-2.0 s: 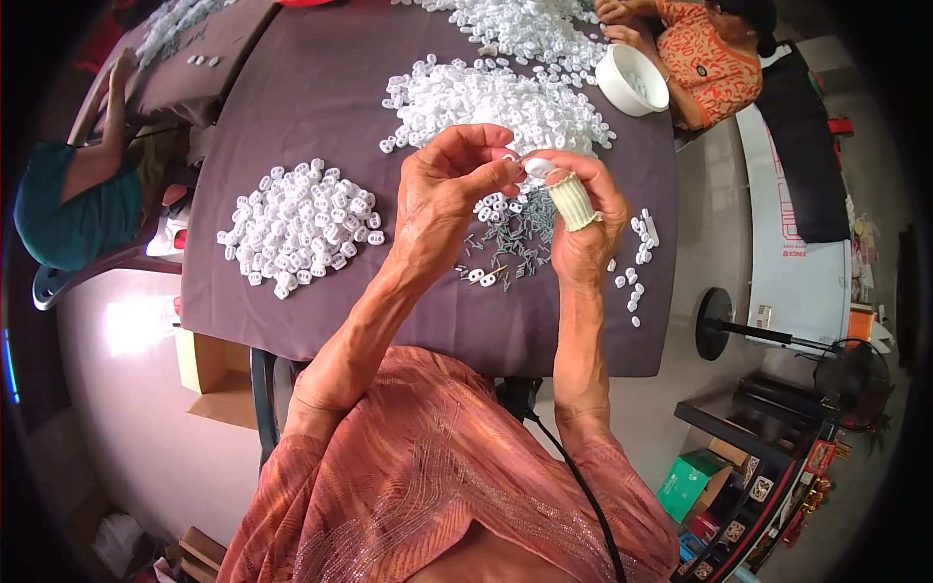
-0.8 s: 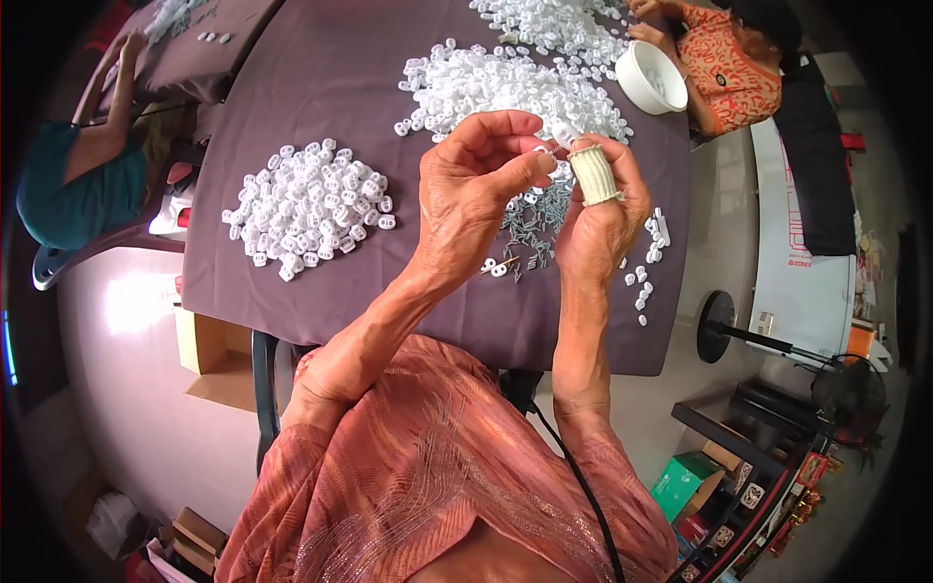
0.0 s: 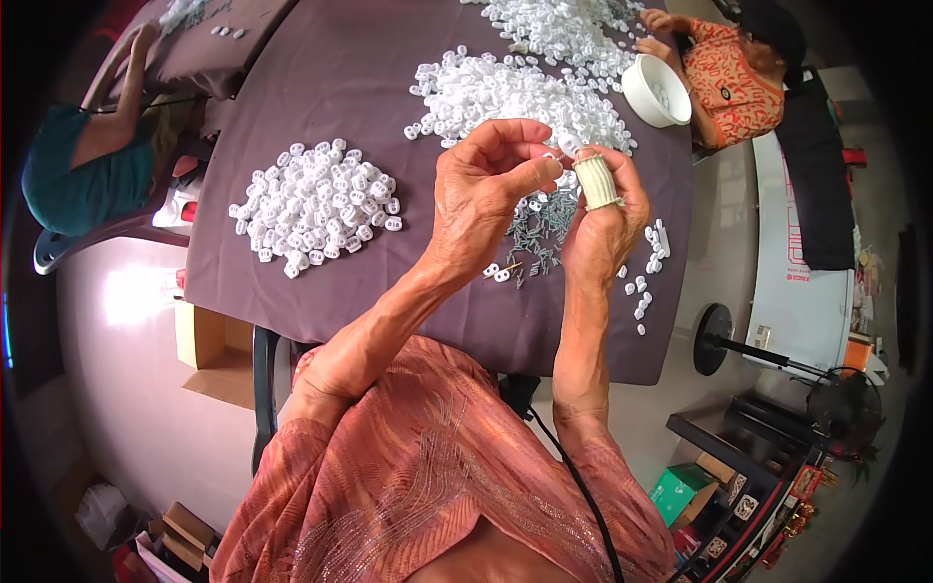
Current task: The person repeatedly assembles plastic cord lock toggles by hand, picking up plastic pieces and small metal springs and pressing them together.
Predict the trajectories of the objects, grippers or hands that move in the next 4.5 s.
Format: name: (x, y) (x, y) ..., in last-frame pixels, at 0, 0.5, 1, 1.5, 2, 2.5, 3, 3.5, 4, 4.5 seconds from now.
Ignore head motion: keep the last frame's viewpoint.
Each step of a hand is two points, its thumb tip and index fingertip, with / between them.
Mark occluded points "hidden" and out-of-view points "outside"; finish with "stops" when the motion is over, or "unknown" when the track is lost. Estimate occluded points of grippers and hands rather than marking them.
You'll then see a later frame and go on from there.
white plastic cord lock housing: (567, 144) (563, 147) (557, 148) (549, 149) (554, 161) (556, 167) (548, 168) (550, 170) hidden hidden
left hand: (555, 167)/(546, 135) (555, 167)/(544, 136) (551, 163)/(540, 138) (534, 154)/(530, 143) (535, 142)/(542, 152) (541, 150)/(546, 162) (541, 150)/(546, 164) (542, 157)/(542, 163) stops
right hand: (587, 159)/(581, 151) (580, 164)/(577, 153) (575, 167)/(569, 155) (545, 174)/(569, 141) (551, 180)/(562, 143) (555, 185)/(558, 148) (549, 183)/(554, 148) (544, 183)/(553, 150) stops

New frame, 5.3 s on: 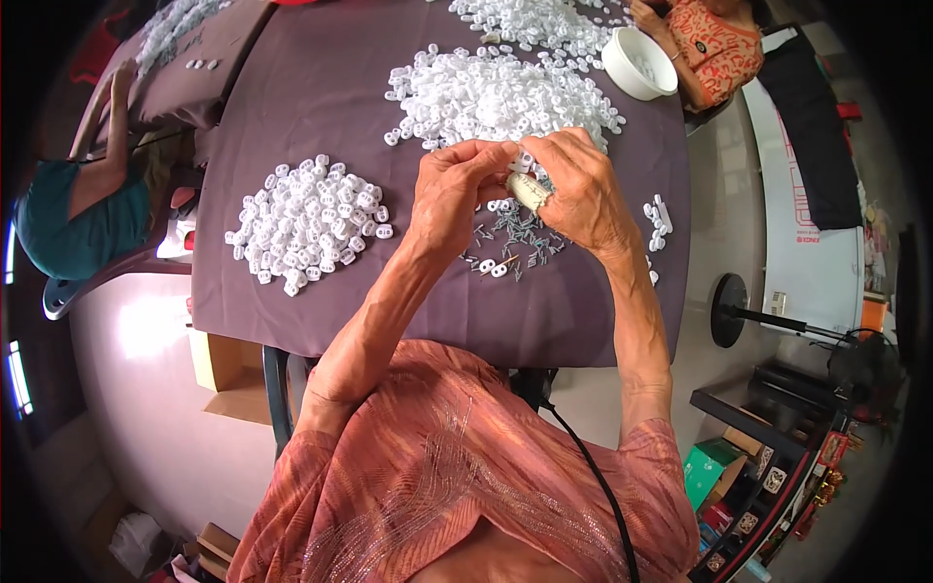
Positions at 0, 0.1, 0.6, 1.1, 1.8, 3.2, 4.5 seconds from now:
white plastic cord lock plunger with spring: hidden hidden hidden hidden hidden (481, 137) (524, 152)
white plastic cord lock housing: hidden hidden hidden hidden hidden (529, 176) (547, 128)
left hand: (506, 146)/(515, 157) (509, 146)/(517, 156) (515, 150)/(524, 157) (508, 143)/(516, 151) (491, 140)/(494, 149) (481, 136)/(482, 139) (524, 157)/(525, 158)
right hand: (526, 178)/(527, 146) (529, 177)/(528, 145) (547, 173)/(544, 163) (545, 161)/(533, 149) (542, 171)/(531, 169) (541, 177)/(533, 167) (580, 144)/(565, 112)

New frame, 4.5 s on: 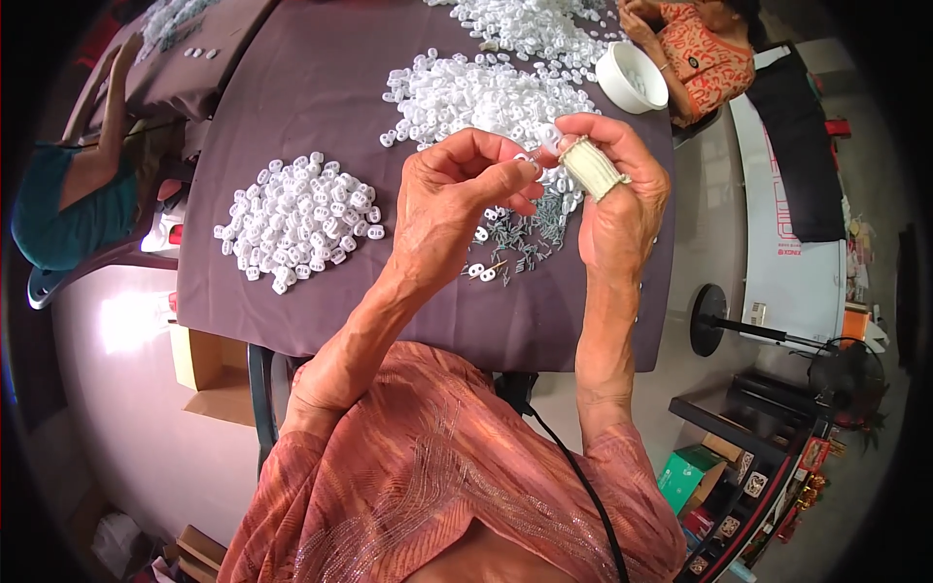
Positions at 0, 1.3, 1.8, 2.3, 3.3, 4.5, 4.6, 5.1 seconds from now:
white plastic cord lock housing: (548, 137) (540, 143) (533, 143) (532, 144) (528, 150) (529, 163) stops
left hand: (525, 164)/(525, 165) (525, 159)/(527, 159) (522, 165)/(523, 157) (525, 161)/(524, 156) (509, 149)/(516, 153) (516, 146)/(522, 159) stops
right hand: (578, 154)/(566, 123) (569, 161)/(556, 127) (561, 163)/(550, 131) (561, 166)/(549, 133) (526, 172)/(537, 129) (530, 178)/(531, 144) stops

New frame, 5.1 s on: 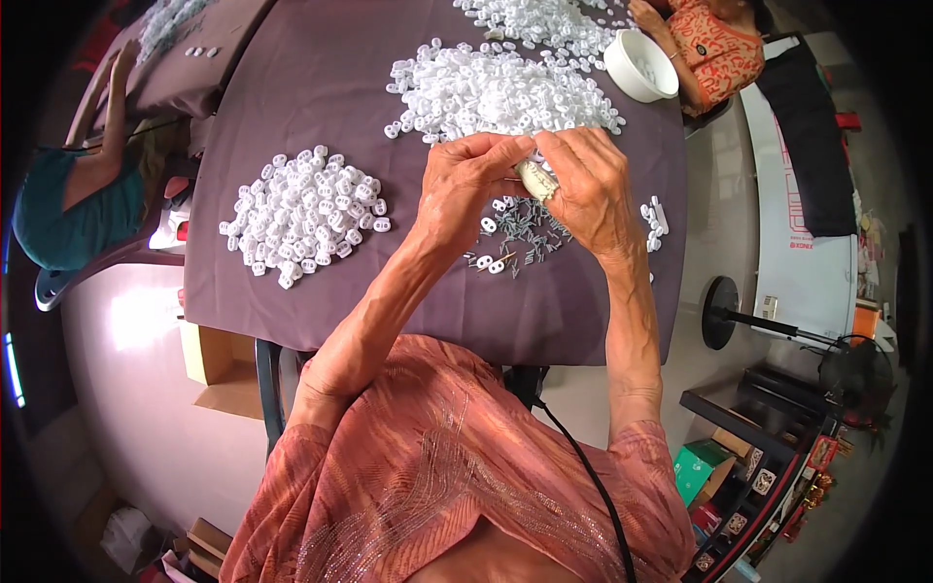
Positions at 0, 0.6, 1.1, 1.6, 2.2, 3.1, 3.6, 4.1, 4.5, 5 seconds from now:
white plastic cord lock housing: (536, 157) (522, 155) (510, 153) hidden hidden hidden hidden hidden hidden hidden
white plastic cord lock plunger: hidden hidden hidden hidden hidden (489, 157) (542, 120) (547, 140) (546, 144) (535, 139)
small metal spring: hidden hidden hidden hidden hidden hidden (560, 134) (561, 147) (558, 151) (546, 148)
left hand: (522, 141)/(529, 150) (521, 142)/(527, 157) (491, 136)/(497, 148) (320, 185)/(313, 181) (492, 205)/(489, 198) (473, 144)/(479, 150) (529, 122)/(538, 117) (543, 146)/(544, 138) (541, 151)/(543, 141) (534, 143)/(535, 135)
right hand: (541, 166)/(542, 137) (550, 167)/(544, 147) (532, 157)/(522, 149) (528, 213)/(513, 200) (510, 204)/(508, 197) (517, 201)/(514, 193) (583, 149)/(570, 133) (581, 153)/(576, 116) (570, 155)/(567, 116) (563, 149)/(549, 109)

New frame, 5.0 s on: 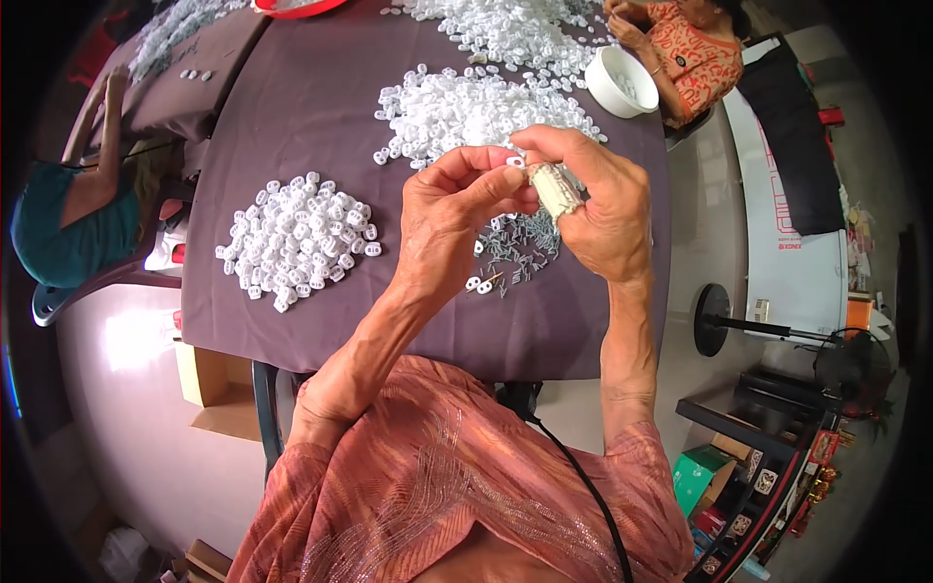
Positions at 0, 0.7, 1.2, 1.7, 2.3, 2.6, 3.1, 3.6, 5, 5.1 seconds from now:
white plastic cord lock plunger: (516, 163) (461, 125) (481, 140) (515, 145) (528, 138) (529, 136) (531, 135) (531, 134) (524, 139) (524, 140)
small metal spring: (526, 172) (471, 131) (490, 148) (528, 154) (539, 143) (542, 139) (544, 138) (544, 137) hidden hidden
white plastic cord lock housing: hidden hidden hidden (551, 135) (554, 117) (555, 113) (554, 118) (553, 121) (535, 133) (535, 134)
left hand: (515, 168)/(516, 159) (455, 126)/(466, 121) (475, 142)/(482, 138) (513, 149)/(515, 145) (526, 144)/(536, 137) (529, 137)/(537, 132) (532, 140)/(540, 135) (534, 135)/(544, 136) (523, 147)/(524, 134) (521, 146)/(523, 134)
right hand: (542, 172)/(528, 135) (490, 231)/(483, 223) (531, 184)/(524, 177) (570, 142)/(555, 116) (571, 129)/(556, 100) (576, 129)/(560, 97) (587, 139)/(563, 97) (576, 137)/(558, 105) (561, 145)/(543, 119) (560, 145)/(542, 120)

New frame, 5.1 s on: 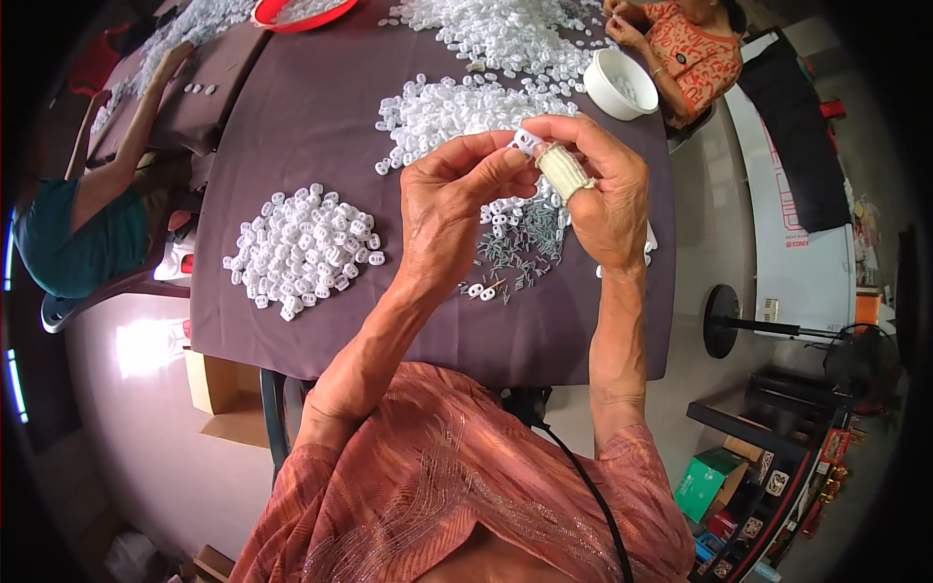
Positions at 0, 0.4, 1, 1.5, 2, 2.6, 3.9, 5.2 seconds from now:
white plastic cord lock plunger: (516, 147) (512, 144) hidden hidden hidden hidden hidden (502, 176)
white plastic cord lock housing: (526, 141) (522, 146) (524, 160) (522, 166) (525, 173) hidden hidden (506, 171)
left hand: (513, 153)/(515, 142) (505, 144)/(514, 147) (508, 145)/(518, 156) (507, 154)/(513, 162) (509, 157)/(517, 169) (511, 166)/(518, 177) (509, 174)/(516, 183) (509, 183)/(511, 187)
right hand: (551, 151)/(532, 127) (525, 174)/(528, 127) (528, 182)/(525, 141) (522, 182)/(528, 149) (529, 182)/(535, 164) (529, 192)/(532, 174) (535, 196)/(539, 189) (530, 179)/(520, 175)

